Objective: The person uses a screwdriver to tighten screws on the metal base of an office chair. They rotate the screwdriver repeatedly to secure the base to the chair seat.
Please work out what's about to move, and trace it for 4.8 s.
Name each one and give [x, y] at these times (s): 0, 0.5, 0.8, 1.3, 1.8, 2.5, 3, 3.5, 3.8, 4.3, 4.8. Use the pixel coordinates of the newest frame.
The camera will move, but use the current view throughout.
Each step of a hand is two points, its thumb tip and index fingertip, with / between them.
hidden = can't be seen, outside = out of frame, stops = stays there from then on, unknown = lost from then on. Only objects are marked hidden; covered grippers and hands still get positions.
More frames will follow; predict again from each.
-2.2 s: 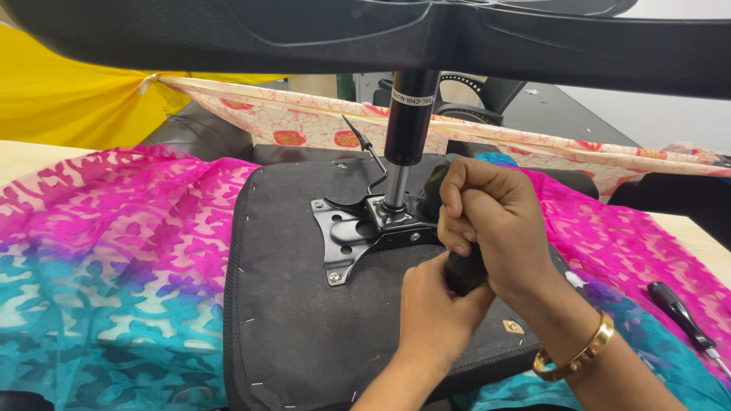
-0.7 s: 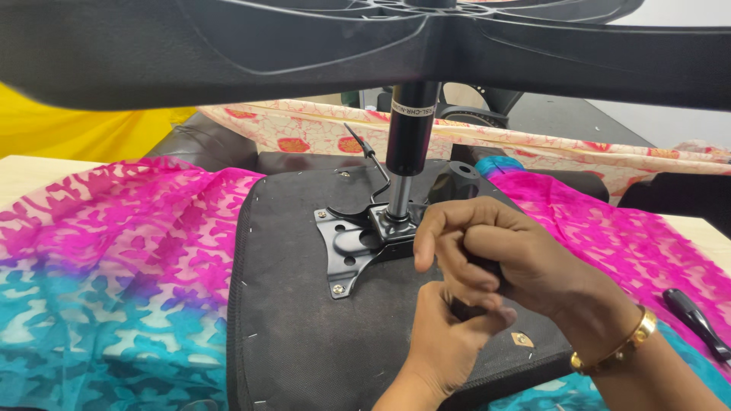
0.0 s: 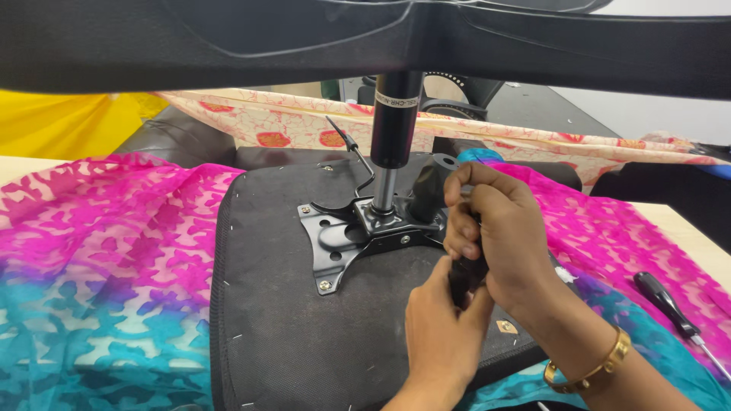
black-handled screwdriver: [464, 281] [454, 273] [455, 289] [449, 286] [443, 282] [441, 292] [446, 300] [446, 297] [442, 297] [437, 296] [433, 299]
left hand: [487, 286]/[469, 290] [488, 293]/[469, 298] [485, 337]/[443, 309] [474, 286]/[463, 310] [475, 305]/[452, 317] [475, 317]/[446, 331] [432, 363]/[416, 355] [434, 366]/[419, 360] stops
right hand: [468, 196]/[455, 202] [462, 197]/[443, 195] [442, 226]/[408, 223] [451, 204]/[440, 205] [439, 207]/[426, 206] [447, 211]/[424, 223] [462, 262]/[465, 216] [447, 254]/[473, 212] [437, 247]/[455, 211] [454, 236]/[451, 208] [430, 233]/[441, 218]

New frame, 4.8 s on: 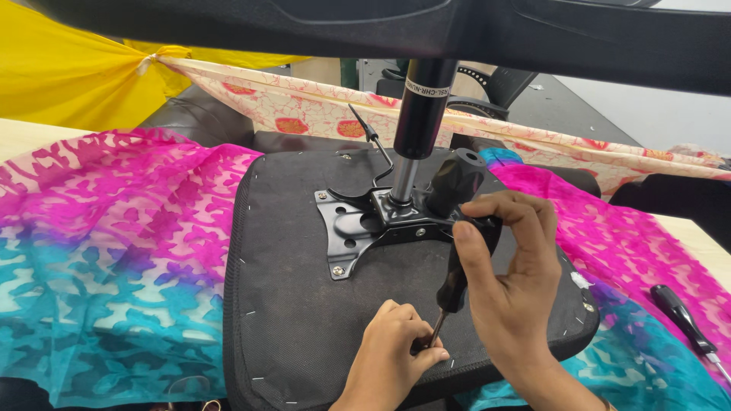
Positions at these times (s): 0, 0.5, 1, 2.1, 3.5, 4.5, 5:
black-handled screwdriver: [453, 288] [455, 284] [453, 281] [449, 282] [436, 271] [381, 192] [371, 224]
left hand: [450, 357]/[434, 350] [450, 359]/[434, 350] [449, 360]/[435, 352] [451, 364]/[438, 352] [425, 327]/[421, 311] [364, 285]/[333, 253] [361, 281]/[346, 273]
right hand: [459, 221]/[471, 207] [468, 228]/[472, 198] [465, 223]/[466, 203] [429, 225]/[451, 205] [443, 239]/[452, 192] [388, 165]/[411, 111] [369, 200]/[387, 144]

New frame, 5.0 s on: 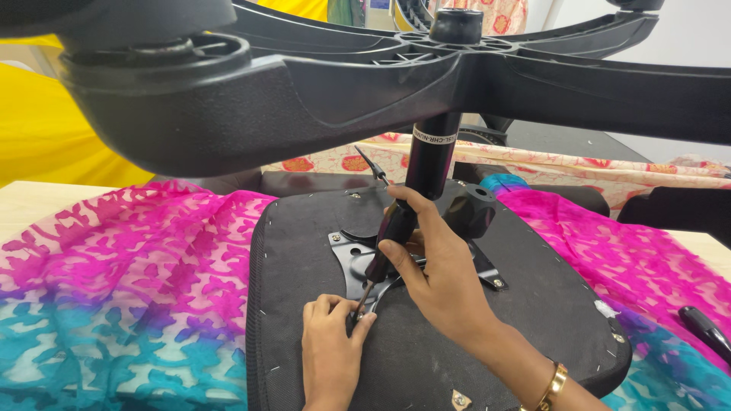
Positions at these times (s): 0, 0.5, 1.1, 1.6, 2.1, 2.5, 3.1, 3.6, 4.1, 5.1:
black-handled screwdriver: [380, 263] [380, 266] [381, 268] [379, 267] [378, 256] [374, 254] [373, 260] [384, 261] [375, 259] [410, 318]
left hand: [373, 317]/[357, 309] [366, 308]/[362, 296] [372, 313]/[364, 302] [367, 309]/[362, 301] [364, 309]/[359, 300] [364, 307]/[359, 300] [363, 309]/[358, 301] [362, 309]/[359, 300] [359, 309]/[357, 305] [375, 329]/[353, 286]
right hand: [378, 245]/[392, 189] [377, 254]/[390, 198] [374, 258]/[384, 200] [373, 253]/[385, 198] [397, 213]/[387, 178] [374, 212]/[380, 186] [383, 225]/[377, 188] [381, 217]/[401, 201] [364, 226]/[378, 207] [430, 325]/[434, 288]

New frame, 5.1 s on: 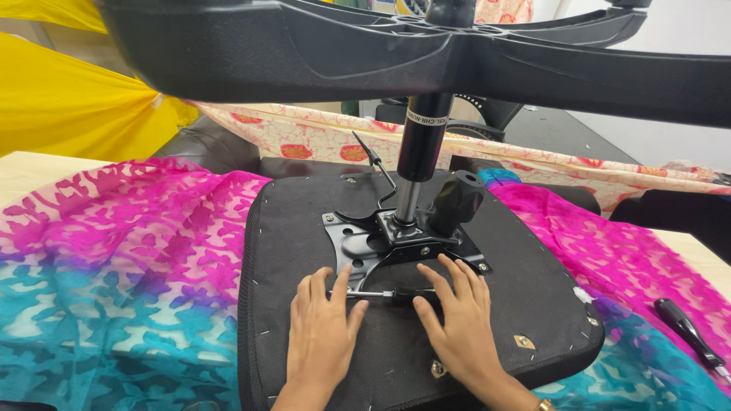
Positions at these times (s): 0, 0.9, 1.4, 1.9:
left hand: [365, 304]/[346, 263] [389, 311]/[356, 257] stops
right hand: [418, 302]/[424, 267] [395, 317]/[424, 256] [398, 314]/[420, 258] [401, 312]/[418, 259]

